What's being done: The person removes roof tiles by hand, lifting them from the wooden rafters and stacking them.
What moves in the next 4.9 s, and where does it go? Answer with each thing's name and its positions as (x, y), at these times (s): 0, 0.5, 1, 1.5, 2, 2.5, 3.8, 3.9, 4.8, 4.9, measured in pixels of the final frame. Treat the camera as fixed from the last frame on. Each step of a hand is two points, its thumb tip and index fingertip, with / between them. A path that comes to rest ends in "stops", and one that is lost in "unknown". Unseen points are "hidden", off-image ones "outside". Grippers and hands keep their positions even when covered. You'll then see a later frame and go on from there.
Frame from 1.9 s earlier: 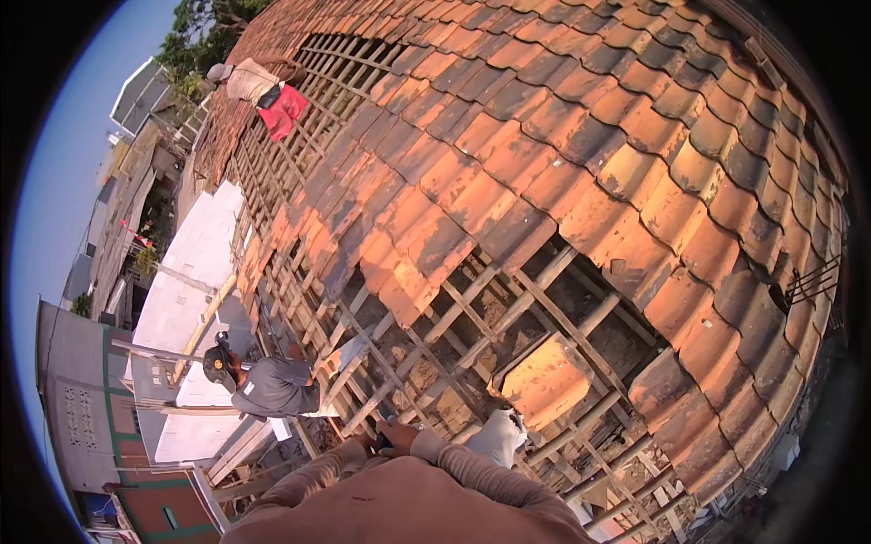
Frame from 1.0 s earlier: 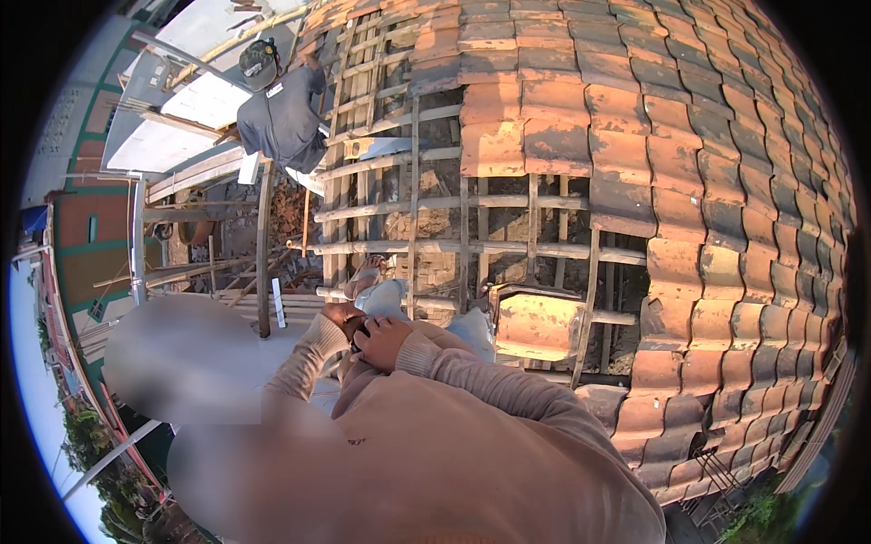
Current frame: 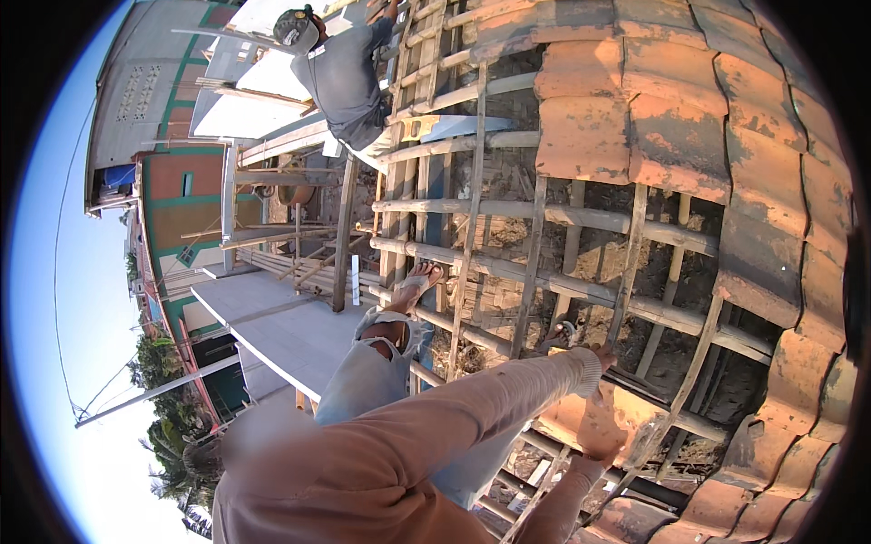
stack of orange clay roof tiles: (608, 419) (616, 415) (507, 372) (127, 246) hidden hidden hidden hidden hidden hidden
dark clay roof tile with white speck: (759, 265) (759, 265) (759, 265) (759, 265) (759, 265) (759, 265) (759, 265) (761, 272) (605, 342) (616, 339)
left hand: (596, 401)/(616, 354) (589, 382)/(585, 364) (467, 366)/(466, 351) (117, 316)/(112, 313) (364, 434)/(365, 426) (359, 398)/(372, 403) (420, 367)/(421, 365) (425, 370)/(423, 367) (566, 307)/(566, 298) (587, 308)/(583, 295)
right hand: (625, 439)/(617, 439) (649, 451)/(649, 429) (569, 356)/(571, 329) (128, 164)/(171, 138) (556, 336)/(599, 308) (479, 281)/(505, 256) (772, 330)/(751, 332) (762, 293)/(747, 307) (607, 391)/(605, 397) (651, 386)/(651, 396)

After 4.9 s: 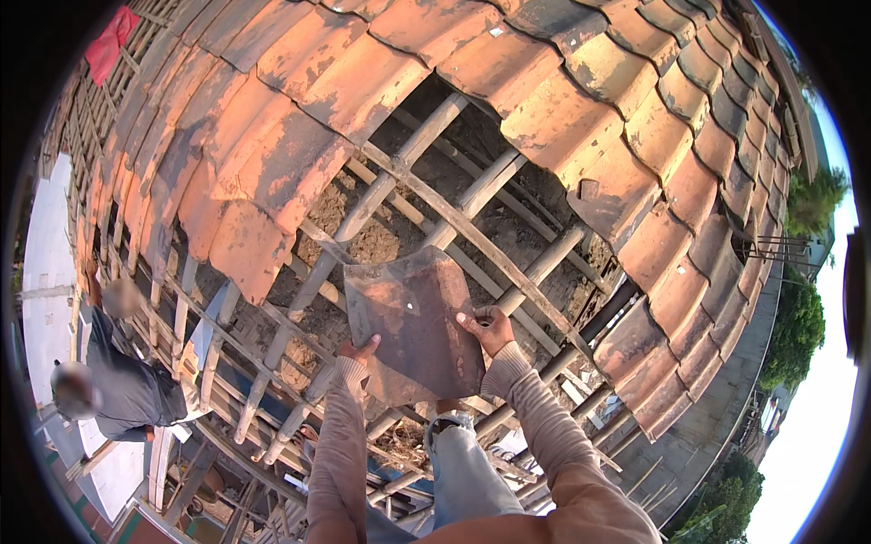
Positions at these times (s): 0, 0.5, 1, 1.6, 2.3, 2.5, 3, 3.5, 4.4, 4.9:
dark clay roof tile with white speck: (412, 324) (394, 282) (388, 278) (345, 297) hidden hidden hidden hidden hidden hidden
orange clay roof tile with grey edge: (561, 128) (561, 128) (568, 127) (432, 292) (382, 295) (379, 295) (390, 287) stops
clay roof tile with small square lump: (612, 190) (612, 190) (612, 190) (612, 190) (616, 186) (613, 186) (611, 173) (612, 168) (602, 162) (559, 257)
left hand: (375, 336)/(369, 330) (368, 297)/(353, 308) (365, 299)/(347, 310) (343, 303)/(347, 304) (349, 306)/(338, 308) (345, 307)/(334, 309) (357, 305)/(351, 319) (364, 297)/(353, 312) (369, 309)/(354, 305) (360, 302)/(351, 304)
right hand: (468, 311)/(486, 309) (562, 152)/(574, 172) (572, 157)/(579, 173) (493, 336)/(497, 316) (590, 199)/(638, 223) (603, 202)/(616, 225) (612, 200)/(603, 201) (615, 202)/(617, 205) (583, 195)/(595, 182) (587, 293)/(583, 296)

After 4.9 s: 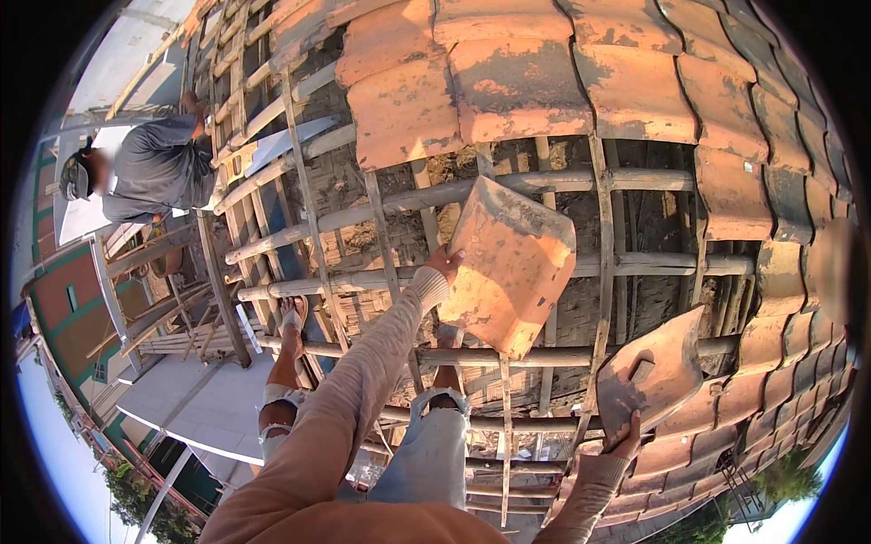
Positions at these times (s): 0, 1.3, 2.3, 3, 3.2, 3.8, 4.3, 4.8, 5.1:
orange clay roof tile with grey edge: (508, 267) (537, 264) hidden hidden (87, 397) hidden hidden hidden hidden
clay roof tile with small square lump: (651, 374) (480, 303) (297, 394) (211, 391) (76, 406) hidden hidden hidden hidden
left hand: (464, 252)/(450, 242) (455, 281)/(440, 282) (260, 415)/(295, 414) (214, 406)/(238, 407) (97, 445)/(108, 431) (360, 468)/(356, 454) (265, 459)/(269, 456) (349, 431)/(346, 422) (298, 437)/(300, 430)
right hand: (638, 412)/(631, 408) (522, 317)/(529, 316) (340, 362)/(368, 344) (189, 360)/(210, 339) (41, 378)/(57, 353) (387, 334)/(407, 293) (319, 321)/(330, 307) (509, 308)/(529, 298) (539, 328)/(548, 335)

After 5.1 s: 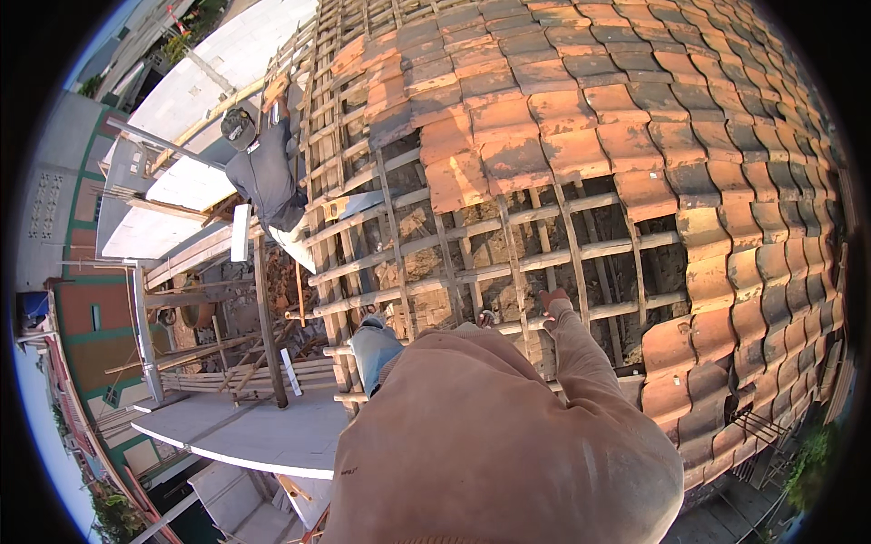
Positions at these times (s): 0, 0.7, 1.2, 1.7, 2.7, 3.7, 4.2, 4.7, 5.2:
orange clay roof tile: (457, 181) (457, 181) (457, 181) (457, 181) (457, 181) (451, 185) (448, 188) (436, 218) (418, 204)
orange roof tile with large black patch: (516, 163) (516, 163) (516, 163) (516, 163) (516, 163) (516, 163) (504, 169) (467, 209) (445, 222)
left hand: (365, 388)/(363, 389) (378, 287)/(370, 288) (444, 252)/(424, 239) (440, 256)/(424, 242) (444, 255)/(425, 247) (432, 209)/(428, 218) (431, 219)/(431, 224) (422, 257)/(424, 266) (416, 229)/(406, 245)
right hand: (531, 291)/(538, 300) (533, 254)/(552, 270) (550, 268)/(546, 281) (547, 266)/(545, 281) (548, 268)/(546, 284) (545, 260)/(560, 276) (520, 174)/(523, 185) (477, 223)/(483, 234) (452, 238)/(463, 251)

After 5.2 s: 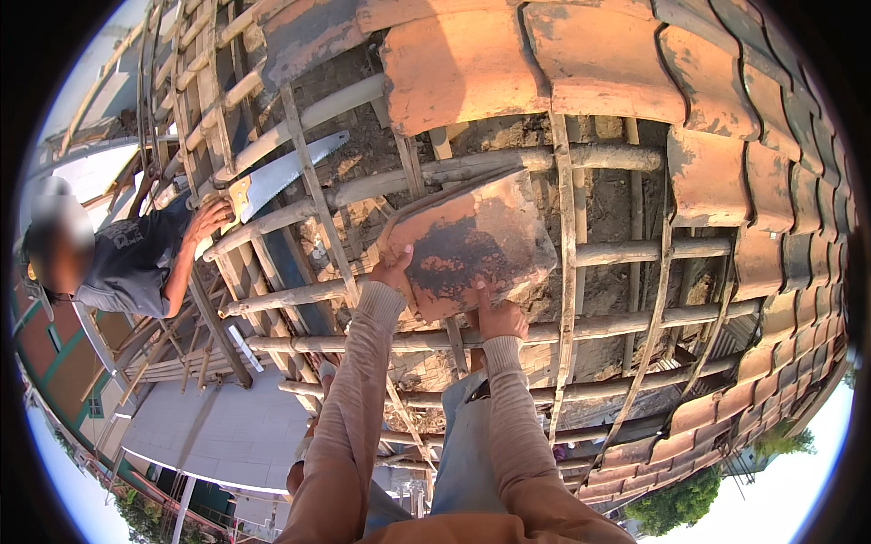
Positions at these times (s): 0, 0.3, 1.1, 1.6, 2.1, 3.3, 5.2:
orange clay roof tile: (603, 61) (613, 64) (487, 260) (454, 269) hidden hidden hidden
orange clay roof tile with grey edge: (460, 68) (460, 68) (460, 68) (492, 58) (482, 242) (469, 268) (80, 483)
left hand: (408, 248)/(386, 257) (423, 260)/(388, 253) (372, 252)/(395, 257) (411, 264)/(398, 255) (362, 263)/(385, 264) (405, 285)/(412, 281) unknown
right hand: (485, 283)/(502, 301) (607, 79)/(604, 117) (478, 305)/(487, 310) (504, 82)/(533, 116) (524, 265)/(530, 264) (503, 224)/(544, 199) (157, 490)/(160, 458)

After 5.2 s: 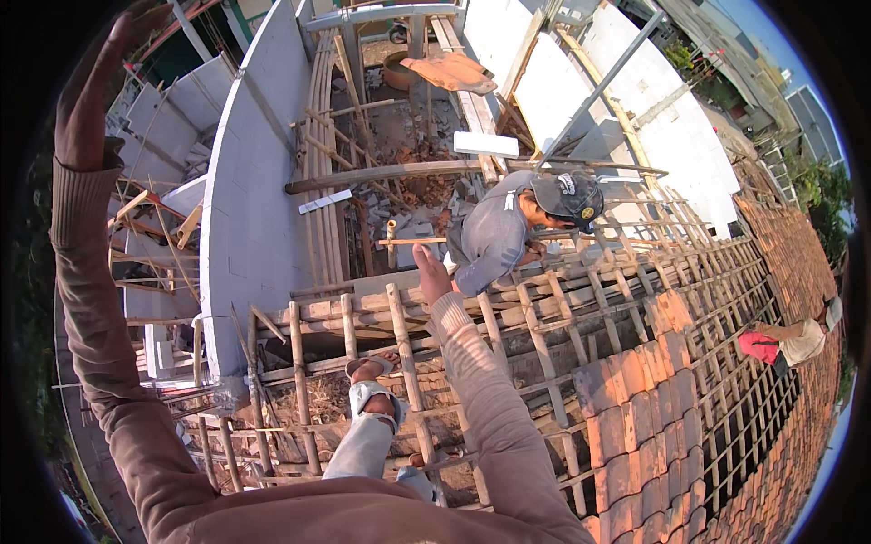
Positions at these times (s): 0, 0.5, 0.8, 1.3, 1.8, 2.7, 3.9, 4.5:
weathered orange clay roof tile: outside outside outside outside outside outside (498, 483) (474, 467)
orange roof tile with dark blotches: (583, 543) (583, 543) (583, 543) (583, 543) (583, 543) (583, 543) (583, 543) (557, 535)
right hand: (422, 257)/(425, 253) (475, 515)/(486, 516) (461, 477)/(462, 477) (458, 510)/(456, 513) outside outside (556, 534)/(541, 539) (537, 534)/(530, 537)

